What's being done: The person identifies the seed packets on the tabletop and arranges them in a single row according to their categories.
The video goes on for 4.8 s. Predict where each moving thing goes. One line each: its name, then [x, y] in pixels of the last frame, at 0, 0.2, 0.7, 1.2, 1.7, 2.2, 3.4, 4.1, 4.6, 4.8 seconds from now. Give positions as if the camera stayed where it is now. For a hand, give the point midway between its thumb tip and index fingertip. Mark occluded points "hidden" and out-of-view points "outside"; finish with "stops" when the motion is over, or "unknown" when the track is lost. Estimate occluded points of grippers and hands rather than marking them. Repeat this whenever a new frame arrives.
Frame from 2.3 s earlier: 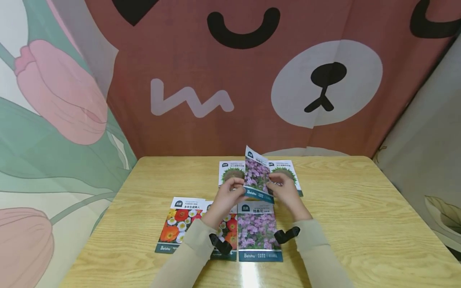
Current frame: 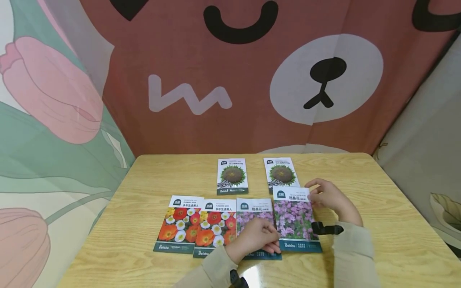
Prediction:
left hand: [285, 239] [285, 241] [285, 244] [284, 244] [284, 242] [285, 242] [264, 211] [223, 182] [219, 184] [218, 184]
right hand: [309, 193] [309, 196] [308, 199] [308, 200] [309, 201] [308, 203] [304, 190] [272, 184] [254, 186] [251, 184]

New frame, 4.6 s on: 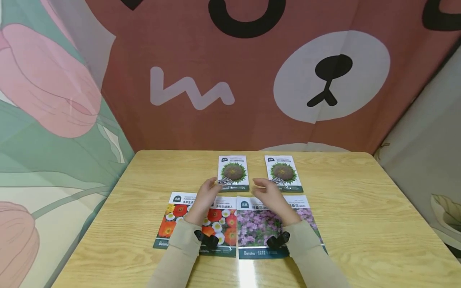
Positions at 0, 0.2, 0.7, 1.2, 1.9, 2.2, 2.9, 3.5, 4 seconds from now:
sunflower seed packet: [233, 173] [233, 173] [232, 173] [233, 175] [236, 173] [240, 174] [255, 179] [268, 181] [281, 183]
left hand: [220, 181] [219, 182] [220, 181] [219, 182] [223, 182] [225, 181] [241, 187] [252, 189] [265, 191]
right hand: [255, 185] [252, 182] [249, 181] [250, 181] [254, 180] [259, 181] [275, 180] [287, 183] [300, 185]

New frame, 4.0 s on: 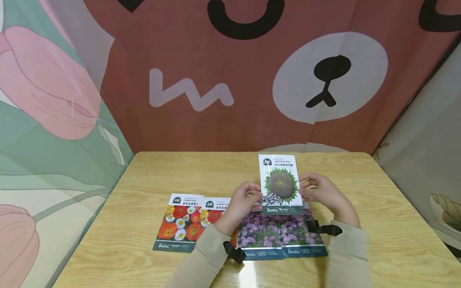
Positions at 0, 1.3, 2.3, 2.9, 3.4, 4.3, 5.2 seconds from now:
sunflower seed packet: [280, 184] [319, 203] [336, 217] stops
left hand: [264, 192] [305, 214] [324, 229] [324, 230] [322, 230] [322, 232] [313, 216]
right hand: [300, 185] [332, 183] [350, 199] [348, 204] [348, 205] [348, 204] [337, 190]

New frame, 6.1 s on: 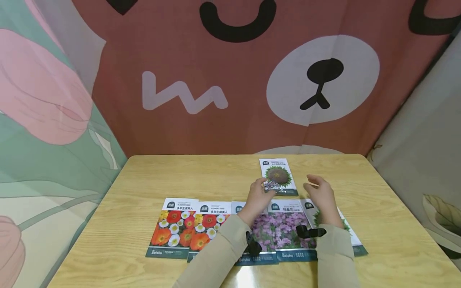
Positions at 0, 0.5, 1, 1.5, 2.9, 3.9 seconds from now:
sunflower seed packet: [277, 176] [278, 176] [278, 177] [278, 176] [278, 177] [292, 181]
left hand: [272, 185] [269, 183] [269, 183] [267, 182] [267, 186] [280, 193]
right hand: [309, 180] [296, 180] [295, 182] [299, 181] [300, 186] [313, 189]

